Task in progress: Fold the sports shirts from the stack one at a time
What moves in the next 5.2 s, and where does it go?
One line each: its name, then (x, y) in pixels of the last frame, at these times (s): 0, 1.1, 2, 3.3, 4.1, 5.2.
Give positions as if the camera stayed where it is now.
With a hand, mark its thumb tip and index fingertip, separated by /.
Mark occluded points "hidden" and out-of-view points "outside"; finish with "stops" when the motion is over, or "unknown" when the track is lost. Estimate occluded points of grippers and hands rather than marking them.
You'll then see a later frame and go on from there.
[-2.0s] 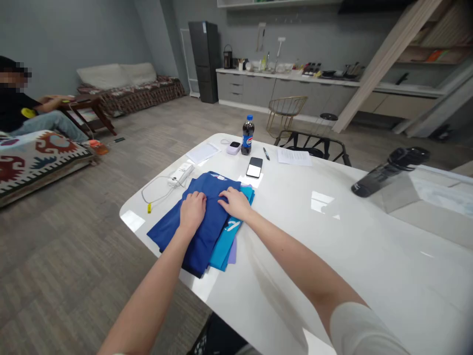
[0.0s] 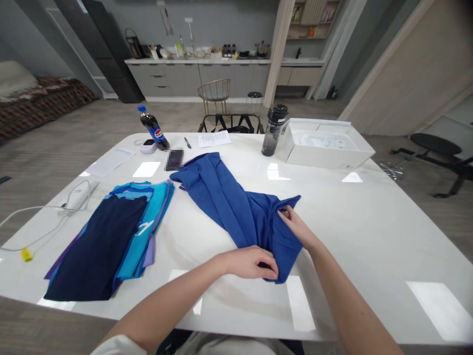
blue polo shirt with striped trim: (240, 212) (248, 230) (232, 228) (240, 225) (246, 223) (243, 209)
left hand: (275, 268)/(276, 272) (249, 169)/(247, 171) (205, 172)/(205, 171) (181, 178)/(176, 165) (185, 186)/(189, 181) (222, 159)/(222, 153)

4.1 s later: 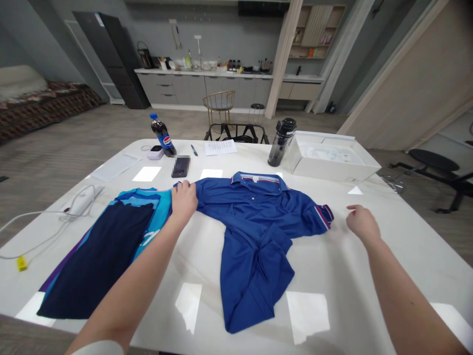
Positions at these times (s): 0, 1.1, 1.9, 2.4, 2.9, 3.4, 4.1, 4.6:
blue polo shirt with striped trim: (253, 235) (250, 220) (249, 225) (249, 238) (241, 265) (250, 259) (252, 239) (251, 228)
left hand: (193, 194)/(197, 190) (229, 168)/(230, 162) (218, 238)/(227, 233) (215, 281)/(225, 273) (186, 348)/(192, 321) (210, 260)/(212, 252) (187, 193)/(187, 194) (225, 169)/(223, 170)

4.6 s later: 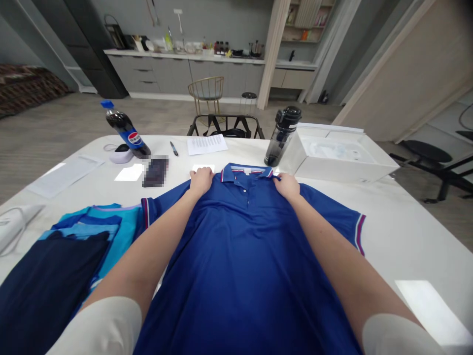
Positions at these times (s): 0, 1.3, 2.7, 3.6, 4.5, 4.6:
blue polo shirt with striped trim: (246, 247) (243, 237) (243, 253) (235, 243) stops
left hand: (212, 173)/(211, 174) (243, 175)/(242, 166) unknown
right hand: (273, 177)/(278, 176) (249, 177)/(250, 169) (255, 166)/(253, 172) (276, 164)/(272, 163) (267, 169)/(271, 176) unknown

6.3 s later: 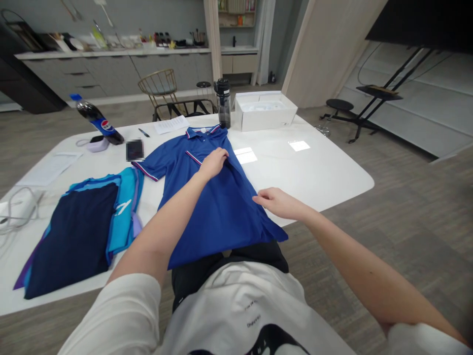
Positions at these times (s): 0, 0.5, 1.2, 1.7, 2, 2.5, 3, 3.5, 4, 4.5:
blue polo shirt with striped trim: (211, 192) (202, 192) (204, 187) (208, 184) (207, 180) (206, 179) (198, 175) (208, 178) (210, 178) (211, 182)
left hand: (225, 161)/(230, 160) (222, 222)/(233, 223) (208, 185)/(212, 183) (198, 145)/(194, 145) (193, 138)/(193, 139) (155, 153)/(150, 153) (149, 145)/(142, 150) (198, 133)/(201, 130) (189, 133)/(189, 135) (194, 144)/(194, 143)
right hand: (252, 200)/(261, 210) (249, 240)/(249, 235) (240, 207)/(245, 211) (229, 134)/(225, 128) (227, 128)/(227, 130) (186, 136)/(183, 134) (167, 138)/(163, 138) (218, 125)/(220, 133) (217, 135)/(218, 136) (215, 138)/(214, 135)

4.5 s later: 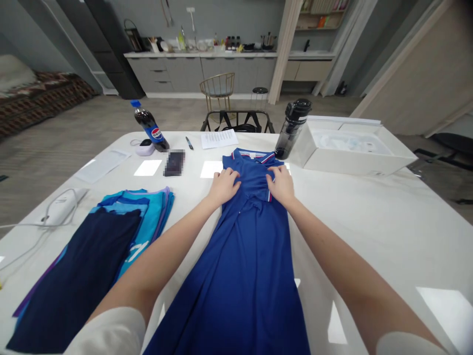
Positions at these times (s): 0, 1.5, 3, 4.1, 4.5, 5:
blue polo shirt with striped trim: (248, 242) (253, 285) (254, 237) (253, 225) (253, 223) (255, 205)
left hand: (239, 182)/(238, 178) outside (222, 262)/(224, 245) (220, 226)/(219, 225) (229, 226)/(221, 217) (233, 178)/(229, 173)
right hand: (267, 177)/(267, 172) (256, 287)/(244, 276) (289, 263)/(287, 244) (287, 229)/(288, 236) (285, 229)/(287, 234) (284, 181)/(285, 186)

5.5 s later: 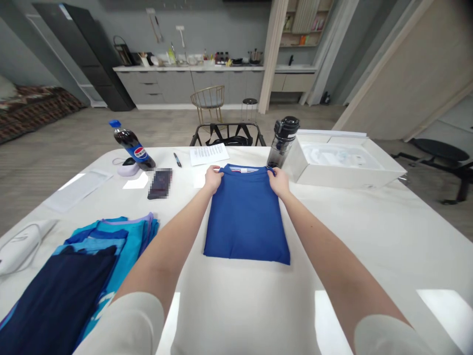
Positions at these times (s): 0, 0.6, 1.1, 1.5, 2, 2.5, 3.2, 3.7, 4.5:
blue polo shirt with striped trim: (246, 212) (246, 209) (246, 216) (250, 263) (254, 306) (254, 312) (252, 301) stops
left hand: (224, 170)/(221, 165) (221, 216)/(218, 201) (214, 245)/(210, 234) (205, 321)/(205, 285) outside/(200, 308) (215, 233)/(214, 234) (242, 242)/(242, 226) (243, 316)/(246, 284) (205, 296)/(208, 274)
right hand: (269, 167)/(268, 171) (268, 216)/(268, 210) (280, 253)/(286, 259) (305, 336)/(322, 345) outside (283, 229)/(284, 231) (250, 237)/(250, 220) (261, 299)/(256, 269) (302, 302)/(300, 284)

